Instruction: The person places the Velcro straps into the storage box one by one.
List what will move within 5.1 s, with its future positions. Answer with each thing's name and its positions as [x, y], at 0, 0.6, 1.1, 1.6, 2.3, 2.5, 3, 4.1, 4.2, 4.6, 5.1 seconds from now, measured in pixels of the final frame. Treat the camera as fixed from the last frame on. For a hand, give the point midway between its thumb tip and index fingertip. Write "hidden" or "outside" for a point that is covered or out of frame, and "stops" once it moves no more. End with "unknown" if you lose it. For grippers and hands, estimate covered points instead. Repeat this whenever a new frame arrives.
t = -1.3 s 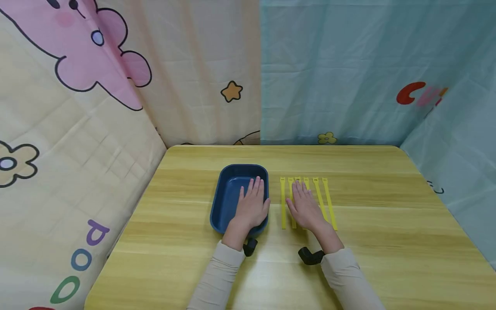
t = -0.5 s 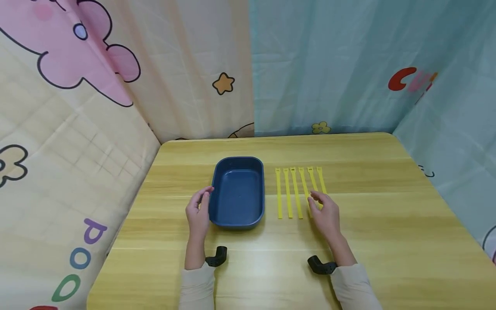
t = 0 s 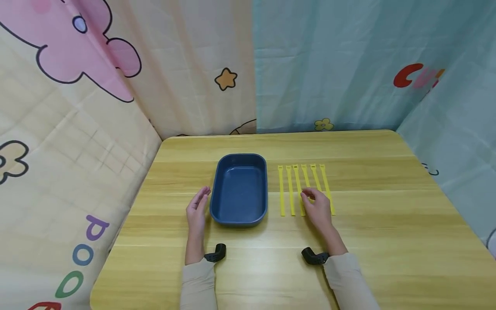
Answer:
yellow Velcro strap: [281, 191] [281, 191] [281, 191] [281, 191] [281, 191] [282, 191] [281, 186] [281, 183] [281, 182] [281, 177] [282, 166]
right hand: [301, 193] [283, 166] [278, 164] [278, 166] [278, 167] [279, 166] [281, 161] [281, 156] [281, 156] [280, 153] [284, 143]

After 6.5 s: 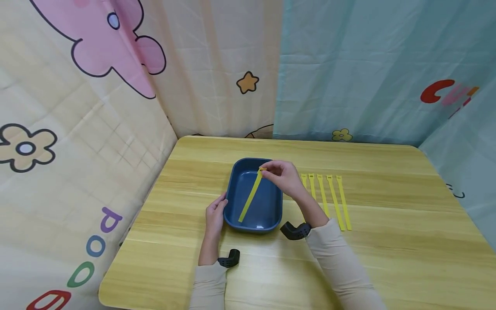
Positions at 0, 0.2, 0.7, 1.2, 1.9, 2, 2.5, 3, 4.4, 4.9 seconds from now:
yellow Velcro strap: [250, 195] [248, 197] [245, 196] [241, 197] [242, 197] stops
right hand: [260, 171] [257, 170] [250, 170] [246, 170] [247, 173] [246, 173] [246, 175] [247, 176] [249, 172] [254, 169]

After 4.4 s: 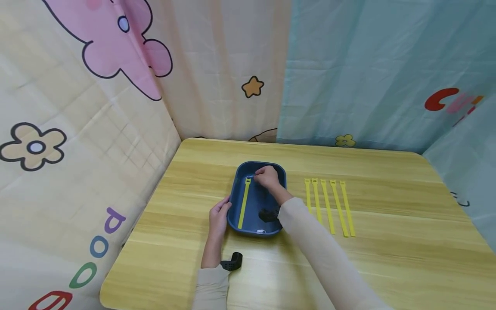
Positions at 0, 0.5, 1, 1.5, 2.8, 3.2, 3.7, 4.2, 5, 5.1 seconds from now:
right hand: [253, 175] [257, 172] [271, 169] [288, 167] [309, 179] stops

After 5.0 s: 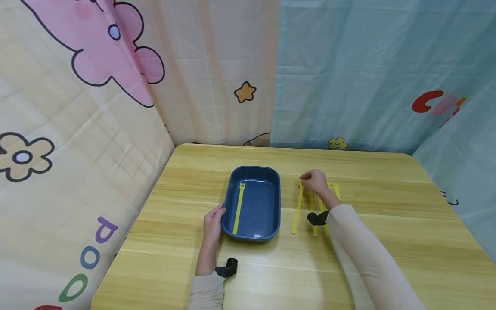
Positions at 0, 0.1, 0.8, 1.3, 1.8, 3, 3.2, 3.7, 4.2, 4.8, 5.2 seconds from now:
yellow Velcro strap: [298, 207] [298, 206] [299, 204] [299, 202] [299, 200] [299, 192] [299, 190] [292, 184] [272, 192] [250, 207] [247, 208]
right hand: [300, 181] [300, 180] [301, 176] [301, 173] [301, 171] [295, 165] [295, 163] [290, 159] [272, 165] [253, 180] [250, 182]

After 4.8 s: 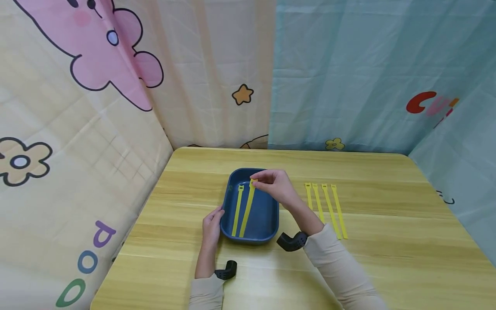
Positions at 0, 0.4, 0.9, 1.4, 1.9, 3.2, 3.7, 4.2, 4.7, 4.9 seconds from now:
right hand: [251, 181] [248, 183] [246, 182] [245, 184] [246, 186] [247, 187] [249, 183] [260, 172] [270, 170] [274, 168]

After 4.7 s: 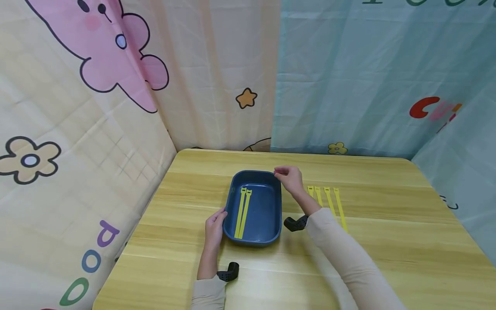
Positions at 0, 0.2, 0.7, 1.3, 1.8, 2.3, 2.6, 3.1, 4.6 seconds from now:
yellow Velcro strap: [312, 192] [312, 192] [312, 192] [312, 192] [312, 192] [312, 192] [312, 192] [312, 192] [322, 211]
right hand: [273, 172] [278, 171] [291, 172] [302, 175] [310, 180] [314, 185] [313, 187] [311, 189] [314, 186]

